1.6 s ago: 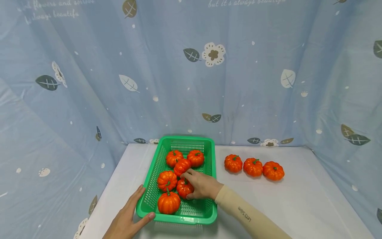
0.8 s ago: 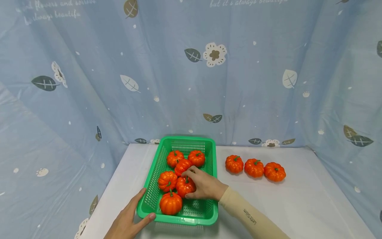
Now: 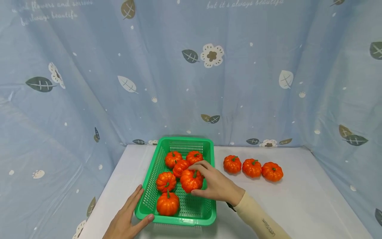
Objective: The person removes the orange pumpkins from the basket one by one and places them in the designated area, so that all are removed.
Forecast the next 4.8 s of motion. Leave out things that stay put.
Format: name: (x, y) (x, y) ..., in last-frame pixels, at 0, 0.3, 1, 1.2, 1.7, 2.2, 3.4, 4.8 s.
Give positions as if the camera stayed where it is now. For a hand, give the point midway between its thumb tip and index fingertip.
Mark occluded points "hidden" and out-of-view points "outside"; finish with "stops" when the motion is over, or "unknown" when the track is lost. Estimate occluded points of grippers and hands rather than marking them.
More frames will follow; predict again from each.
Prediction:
small orange pumpkin: (192, 181) (198, 180) (219, 175) (227, 173) (248, 170) (273, 169) (296, 170) (294, 172)
right hand: (188, 183) (195, 182) (217, 178) (225, 176) (247, 173) (272, 172) (297, 170) (296, 171)

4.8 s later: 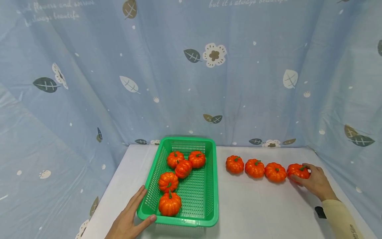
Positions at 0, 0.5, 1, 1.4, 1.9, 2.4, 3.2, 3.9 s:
right hand: (300, 172) (302, 172) (305, 168) (291, 159) (259, 163) (234, 171) (203, 180) (172, 187)

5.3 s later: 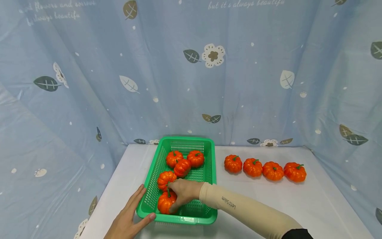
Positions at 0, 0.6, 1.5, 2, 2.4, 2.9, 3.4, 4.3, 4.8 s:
small orange pumpkin: (168, 203) (168, 202) (173, 191) (183, 181) (204, 172) (229, 167) (255, 166) (247, 177) (239, 181)
right hand: (168, 206) (167, 204) (170, 194) (181, 182) (203, 174) (230, 169) (255, 168) (247, 179) (239, 182)

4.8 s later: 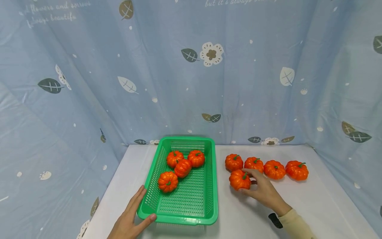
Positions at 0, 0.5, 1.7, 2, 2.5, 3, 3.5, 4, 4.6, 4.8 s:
right hand: (240, 181) (239, 184) (238, 185) (240, 183) (237, 174) (225, 172) (217, 168) (203, 158) (192, 148) (190, 150)

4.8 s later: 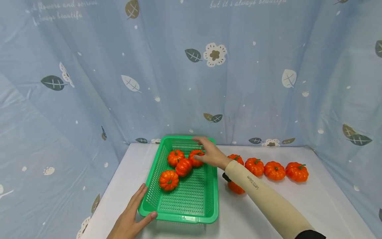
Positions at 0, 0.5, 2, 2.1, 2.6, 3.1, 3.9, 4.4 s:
small orange pumpkin: (196, 159) (196, 159) (196, 158) (196, 158) (195, 157) (195, 155) (195, 153) (199, 147)
right hand: (191, 149) (191, 153) (191, 159) (190, 159) (190, 158) (190, 157) (191, 154) (195, 148)

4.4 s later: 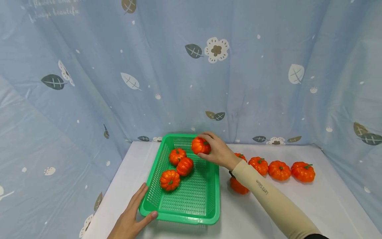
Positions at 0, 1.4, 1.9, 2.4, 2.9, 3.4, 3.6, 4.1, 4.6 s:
small orange pumpkin: (201, 146) (249, 161) (264, 171) (264, 180) (263, 183) stops
right hand: (196, 147) (245, 160) (261, 172) (262, 180) (261, 184) (259, 185) (259, 185) (257, 185) (259, 182)

